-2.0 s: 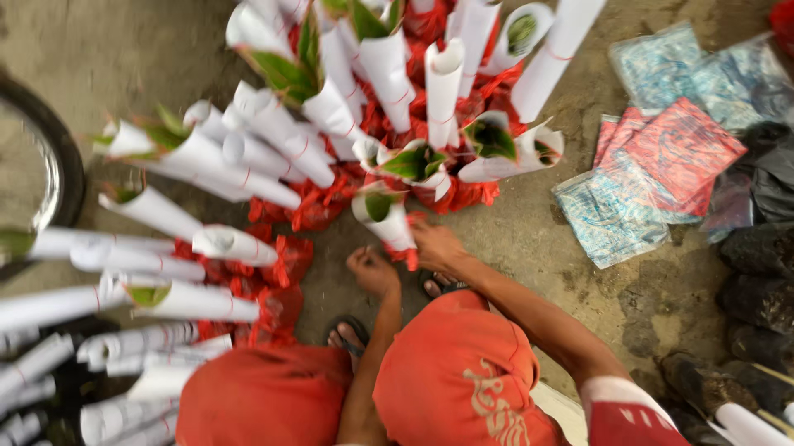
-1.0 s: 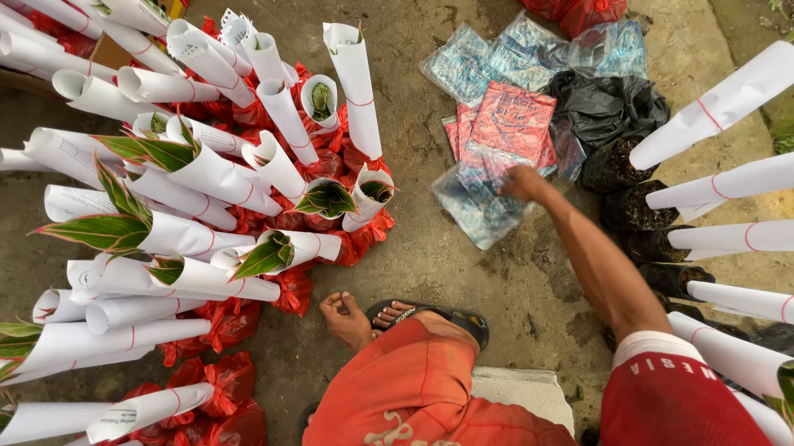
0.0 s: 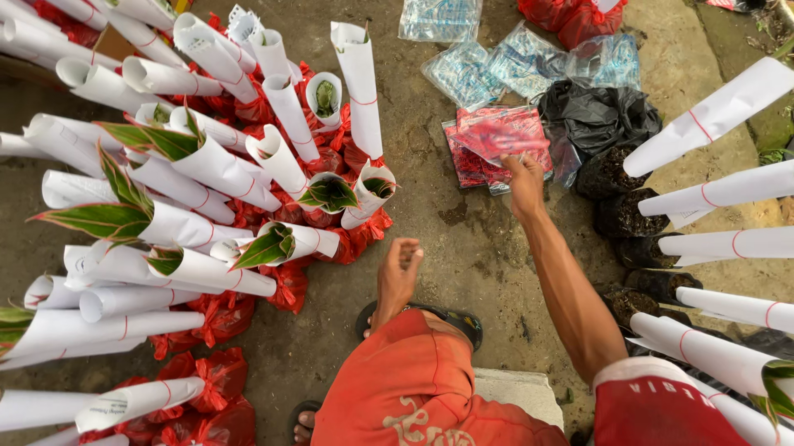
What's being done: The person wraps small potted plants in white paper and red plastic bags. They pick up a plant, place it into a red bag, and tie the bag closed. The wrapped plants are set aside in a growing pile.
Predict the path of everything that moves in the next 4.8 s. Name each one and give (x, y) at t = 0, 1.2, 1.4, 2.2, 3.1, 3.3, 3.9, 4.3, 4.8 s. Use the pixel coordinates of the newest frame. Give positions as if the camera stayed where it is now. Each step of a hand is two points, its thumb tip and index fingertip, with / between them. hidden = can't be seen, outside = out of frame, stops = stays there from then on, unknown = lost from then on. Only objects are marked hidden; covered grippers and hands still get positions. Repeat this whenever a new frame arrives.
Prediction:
clear printed packet for red bags: (501, 134) (441, 275) (441, 258) (441, 267) (448, 248) (442, 240) (444, 260) (448, 253) (438, 248)
stack of red plastic bags: (501, 134) (439, 274) (441, 259) (440, 273) (447, 254) (440, 244) (441, 263) (446, 251) (436, 247)
left hand: (421, 252)/(416, 244) (437, 245)/(443, 245) (440, 245)/(443, 241) (413, 239)/(447, 236) (417, 240)/(415, 235) (425, 241)/(424, 237) (414, 238)/(416, 240) (455, 258)/(456, 256) (475, 278)/(473, 275)
right hand: (504, 156)/(504, 162) (451, 250)/(449, 229) (455, 239)/(466, 227) (467, 232)/(464, 234) (503, 225)/(500, 224) (504, 240)/(499, 229) (488, 265)/(480, 266) (465, 260)/(462, 261) (459, 266)/(455, 253)

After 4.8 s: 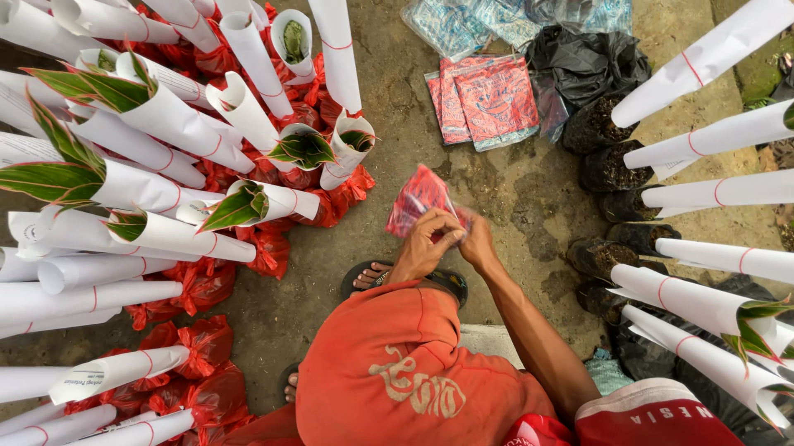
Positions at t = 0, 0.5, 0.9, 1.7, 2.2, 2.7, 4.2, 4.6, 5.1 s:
clear printed packet for red bags: (423, 203) (438, 209) (428, 185) (446, 95) stops
stack of red plastic bags: (422, 203) (435, 209) (551, 187) (561, 152) (489, 103) (482, 93) (485, 102) (476, 122) (476, 122)
left hand: (462, 233)/(459, 230) (405, 212)/(411, 227) (392, 197)/(405, 197) (434, 180)/(438, 175) (415, 190)/(420, 185) (410, 197)/(415, 192) (411, 199)/(417, 193) (414, 198)/(420, 193) (419, 196)/(425, 190)
right hand: (446, 224)/(442, 211) (471, 222)/(461, 218) (574, 197)/(590, 167) (575, 145)/(600, 112) (520, 136)/(530, 134) (519, 122)/(523, 128) (477, 139)/(482, 142) (487, 128)/(495, 139) (506, 112)/(508, 123)

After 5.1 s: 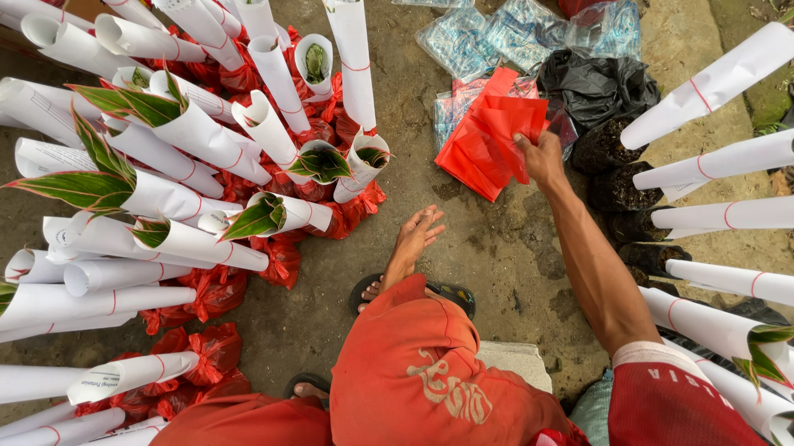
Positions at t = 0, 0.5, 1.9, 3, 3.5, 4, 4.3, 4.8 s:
single red plastic bag: (516, 126) (533, 113) (563, 214) (500, 235) (439, 216) (476, 221) (467, 228) (471, 231)
left hand: (429, 211)/(434, 205) (432, 209)/(437, 202) (483, 183)/(477, 176) (473, 200)/(456, 188) (446, 200)/(438, 193) (433, 208)/(424, 193) (446, 222)/(448, 203) (425, 212)/(420, 196)
right hand: (515, 131)/(517, 141) (548, 124)/(543, 132) (618, 204)/(581, 185) (537, 206)/(543, 209) (519, 205)/(521, 209) (538, 203)/(538, 204) (490, 215)/(491, 200) (524, 225)/(516, 218)

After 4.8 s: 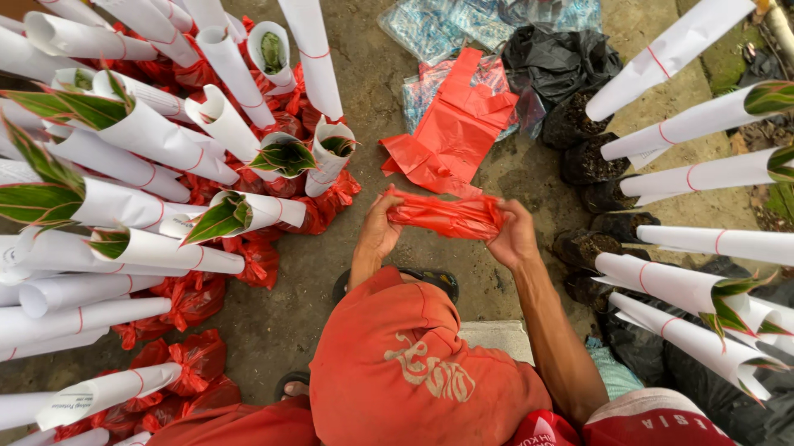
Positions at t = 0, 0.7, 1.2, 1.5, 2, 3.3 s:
single red plastic bag: (447, 216) (454, 194) (443, 188) (433, 180) (403, 201) (402, 213)
paper-wrapped plant in black pot: (650, 279) (650, 279) (649, 293) (616, 238) (447, 207) (439, 177)
left hand: (399, 199)/(394, 184) (416, 213)/(421, 209) (413, 210)/(409, 182) (404, 208)/(399, 180) (390, 222)/(373, 188) (369, 240)/(349, 233)
right hand: (496, 205)/(489, 198) (583, 246)/(565, 253) (574, 255)/(577, 245) (517, 215)/(501, 206) (448, 203)/(441, 196) (458, 182)/(462, 194)

